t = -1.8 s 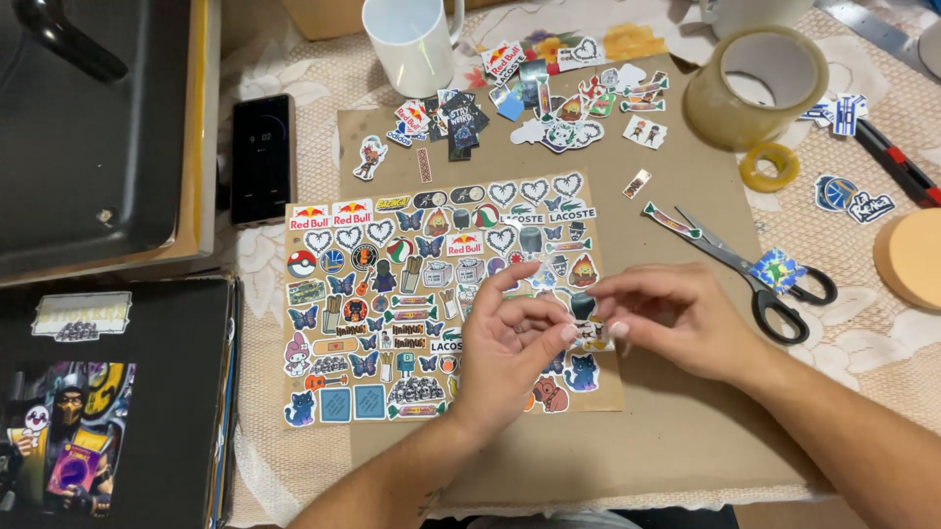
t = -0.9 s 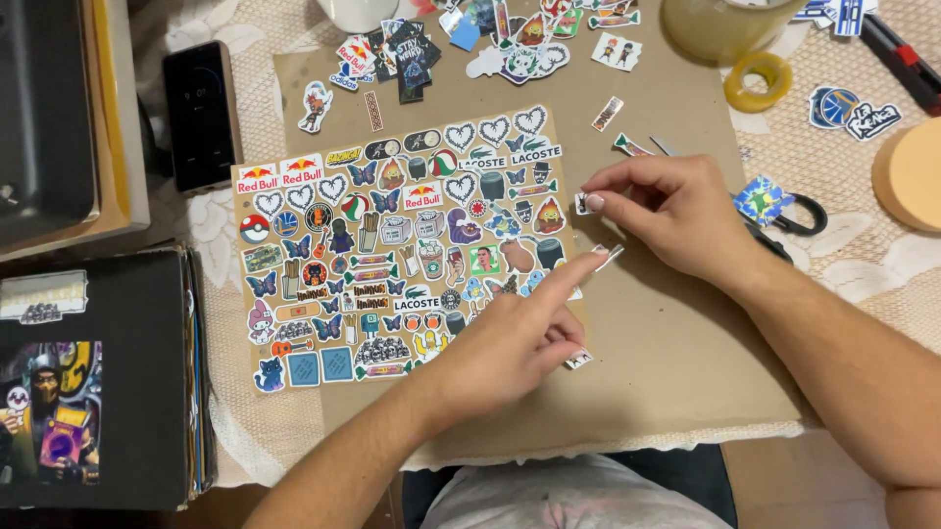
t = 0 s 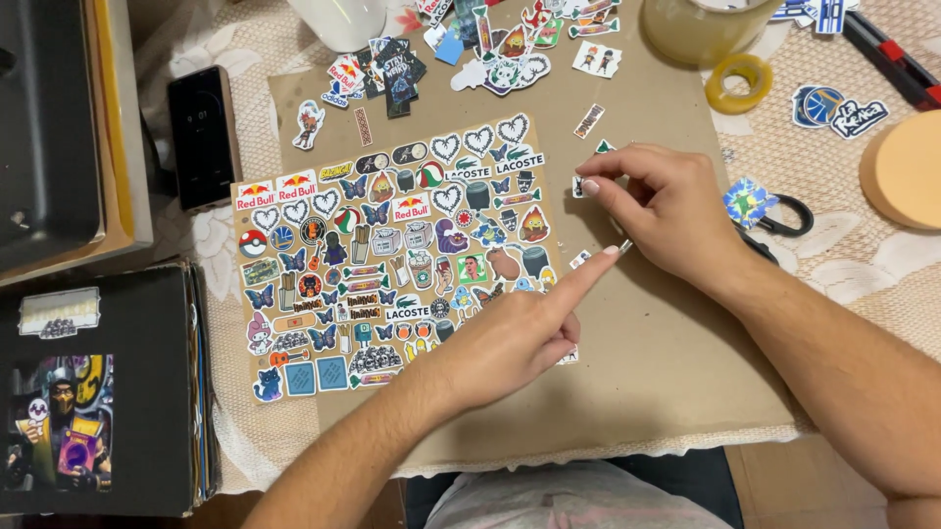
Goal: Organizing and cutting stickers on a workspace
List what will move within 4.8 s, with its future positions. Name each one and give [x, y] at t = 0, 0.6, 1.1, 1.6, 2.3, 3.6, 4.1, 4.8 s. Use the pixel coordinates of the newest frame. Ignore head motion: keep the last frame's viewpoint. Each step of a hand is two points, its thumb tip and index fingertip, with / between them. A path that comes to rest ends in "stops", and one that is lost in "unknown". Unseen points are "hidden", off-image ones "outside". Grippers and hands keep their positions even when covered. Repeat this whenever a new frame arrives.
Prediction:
small white two-figure sticker: [579, 187] [572, 214] [529, 267] [525, 283] [565, 324] stops
small piece of clear tape: [622, 248] [481, 196] [491, 194] [493, 194] [514, 203] [512, 241] [465, 199] hidden
left hand: [558, 344]/[610, 255] [515, 280]/[472, 199] [526, 278]/[483, 203] [521, 276]/[486, 204] [520, 273]/[503, 210] [510, 269]/[507, 237] [470, 249]/[454, 204] [534, 354]/[504, 204]
right hand: [590, 183]/[581, 175] [589, 211]/[580, 186] [546, 270]/[537, 246] [531, 281]/[542, 276] [583, 317]/[601, 328] [584, 335]/[576, 318] [591, 232]/[601, 236] [598, 269]/[593, 268]

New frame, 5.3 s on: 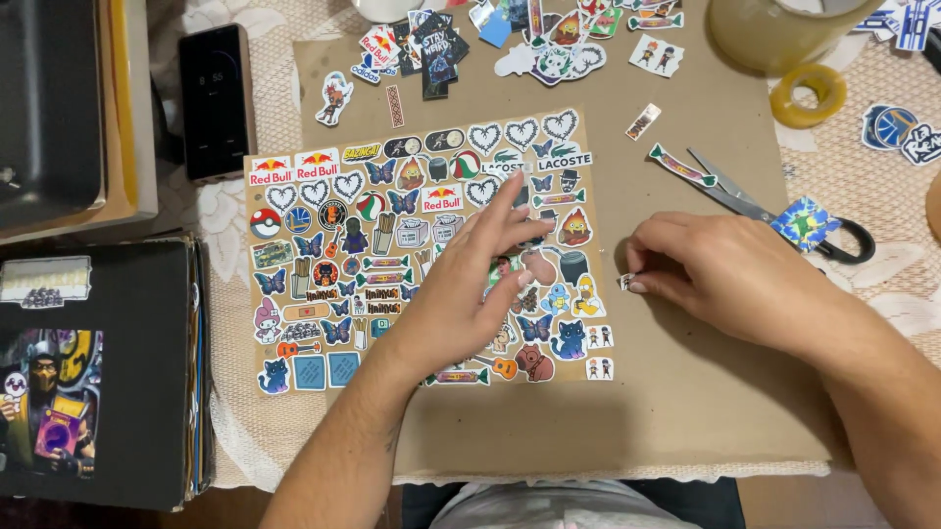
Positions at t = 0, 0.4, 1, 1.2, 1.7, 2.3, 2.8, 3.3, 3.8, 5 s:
left hand: [523, 272]/[520, 179] [544, 366]/[565, 228] [542, 358]/[569, 234] [545, 357]/[566, 232] [538, 351]/[565, 231] [538, 353]/[565, 226] [543, 358]/[559, 221] [561, 357]/[569, 220] [568, 343]/[566, 211] [567, 350]/[559, 203]
right hand: [641, 282]/[646, 277] [623, 262]/[622, 255] [583, 355]/[581, 318] [599, 305]/[595, 300] [583, 352]/[584, 313] [578, 351]/[577, 318] [584, 312]/[591, 317] [599, 256]/[624, 293] [583, 309]/[595, 279] [587, 330]/[579, 280]

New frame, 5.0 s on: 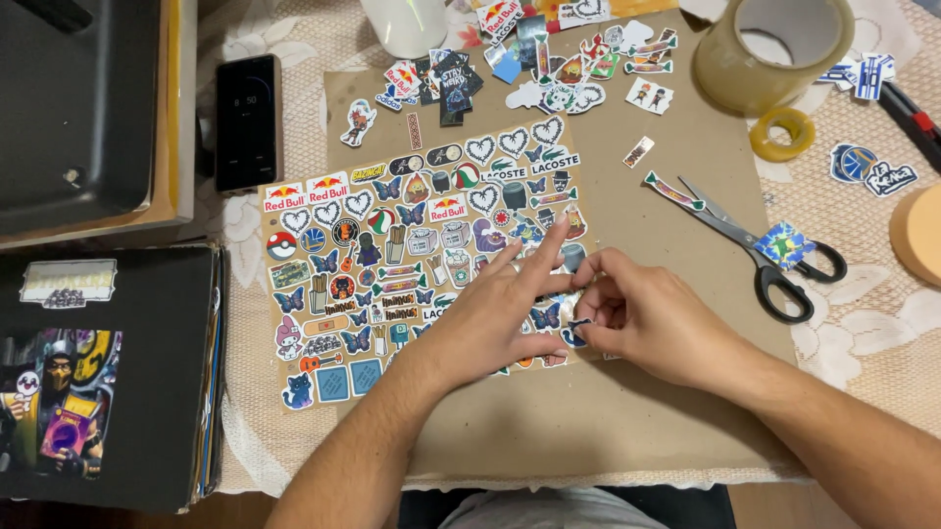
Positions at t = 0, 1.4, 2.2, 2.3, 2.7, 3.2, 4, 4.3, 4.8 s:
black-handled scissors: [745, 244] [745, 244] [741, 240] [748, 244] [747, 253] [763, 265] [775, 259] [847, 222] [599, 342]
blue and green square sticker: [784, 245] [784, 245] [776, 247] [776, 254] [778, 254] [783, 262] [750, 186] stops
long green-ended candy sticker: [673, 193] [673, 193] [673, 193] [673, 193] [658, 195] [699, 257] stops
small piece of clear tape: hidden hidden [524, 272] [522, 275] [519, 273] [528, 262] [517, 270] [522, 268] [559, 284]
left hand: [569, 355]/[564, 218] [567, 355]/[566, 221] [523, 259]/[530, 247] [523, 259]/[530, 249] [525, 265]/[529, 249] [523, 265]/[527, 244] [512, 258]/[518, 238] [521, 265]/[522, 245] [536, 291]/[550, 278]
right hand: [587, 337]/[579, 291] [571, 321]/[578, 280] [784, 273]/[765, 229] [794, 296]/[758, 239] [790, 296]/[766, 221] [792, 295]/[792, 250] [834, 303]/[806, 246] [892, 251]/[885, 211] [567, 404]/[592, 350]

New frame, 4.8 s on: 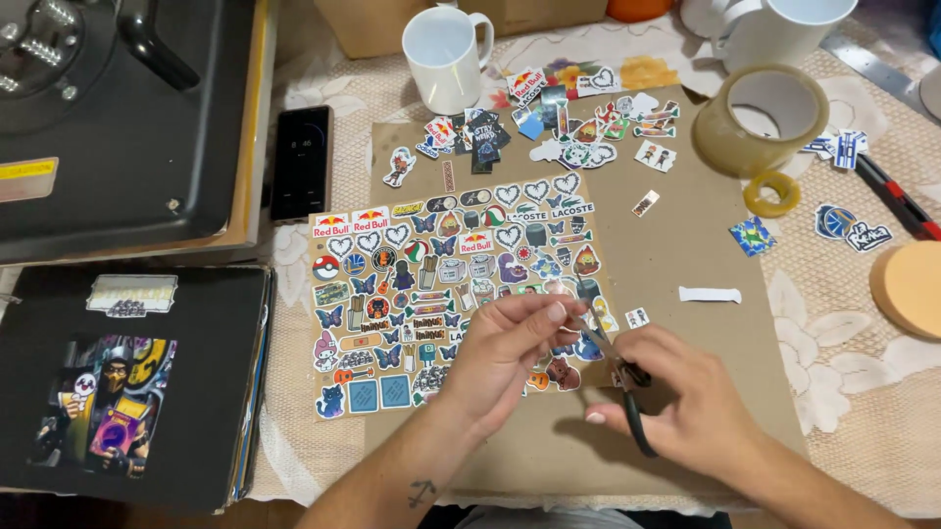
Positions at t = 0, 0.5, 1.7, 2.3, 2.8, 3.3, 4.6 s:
black-handled scissors: [616, 361] [621, 361] [604, 337] [716, 253] [700, 248] stops
long pink and green candy sticker: hidden hidden hidden hidden hidden [652, 105] [627, 241]
small piece of clear tape: [582, 309] [588, 319] [569, 290] hidden hidden hidden hidden
left hand: [562, 314]/[574, 303] [584, 323]/[587, 311] [551, 301]/[568, 294] [487, 283]/[496, 258] [474, 283]/[468, 256] [471, 283]/[468, 258] [498, 294]/[476, 244]
right hand: [588, 416]/[610, 369] [591, 412]/[610, 367] [626, 347]/[625, 341] [737, 294]/[724, 252] [671, 120]/[680, 114] [677, 109]/[670, 99] [650, 234]/[662, 235]

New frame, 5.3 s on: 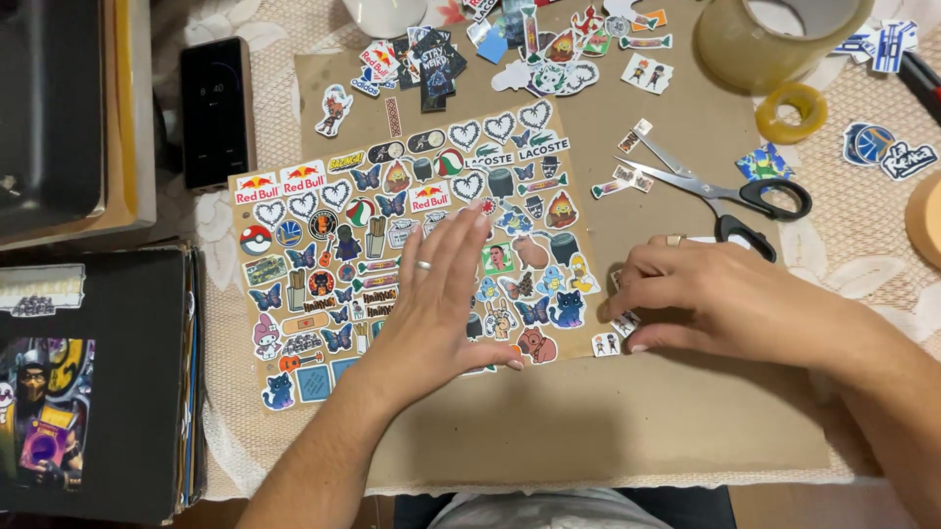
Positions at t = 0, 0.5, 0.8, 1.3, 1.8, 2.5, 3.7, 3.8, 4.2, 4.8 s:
small white two-figure sticker: [626, 323] [639, 313] [645, 308] stops
small white two-figure sticker: [606, 344] [608, 338] [645, 255] stops
long pink and green candy sticker: [612, 187] [612, 187] [612, 187] [612, 187] [612, 196] [628, 229] [553, 381] [561, 368] [567, 370] [559, 355]
left hand: [525, 370]/[484, 225] [524, 367]/[478, 223] [529, 356]/[496, 234] [507, 358]/[497, 242] [489, 324]/[478, 239] [488, 309]/[476, 233] [555, 364]/[531, 278] [545, 359]/[520, 280] [557, 378]/[502, 280] [553, 359]/[515, 248]
right hand: [627, 345]/[609, 320] [610, 339]/[624, 335] [653, 247]/[662, 250] [694, 197]/[701, 203] [636, 216]/[612, 193] [649, 209]/[648, 203] [571, 383]/[571, 380] [587, 373]/[583, 367] [588, 367]/[582, 364] [579, 352]/[585, 358]

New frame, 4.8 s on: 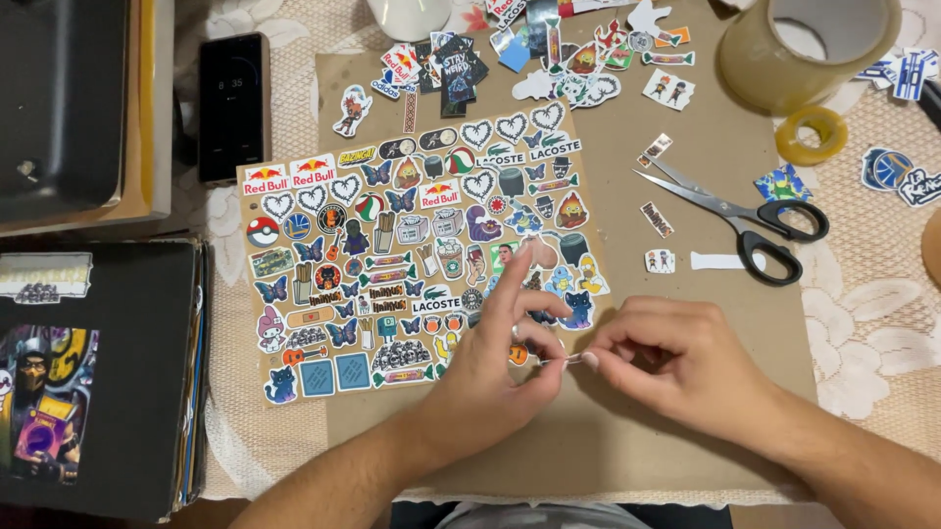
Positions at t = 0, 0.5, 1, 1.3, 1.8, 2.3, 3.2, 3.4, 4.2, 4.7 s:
long pink and green candy sticker: [566, 360] [586, 338] stops
left hand: [559, 364]/[526, 251] [532, 326]/[484, 229] [547, 357]/[570, 302] [547, 373]/[572, 312] [508, 333]/[454, 257] [445, 303]/[374, 240] [460, 299]/[415, 235] [457, 294]/[412, 232] [457, 295]/[410, 234] [451, 296]/[401, 235]
right hand: [587, 358]/[592, 364] [615, 333]/[626, 345] [617, 336]/[625, 344] [611, 331]/[635, 337] [643, 247]/[661, 244] outside outside [668, 43]/[652, 45] [665, 56]/[647, 54] [666, 60]/[657, 53]

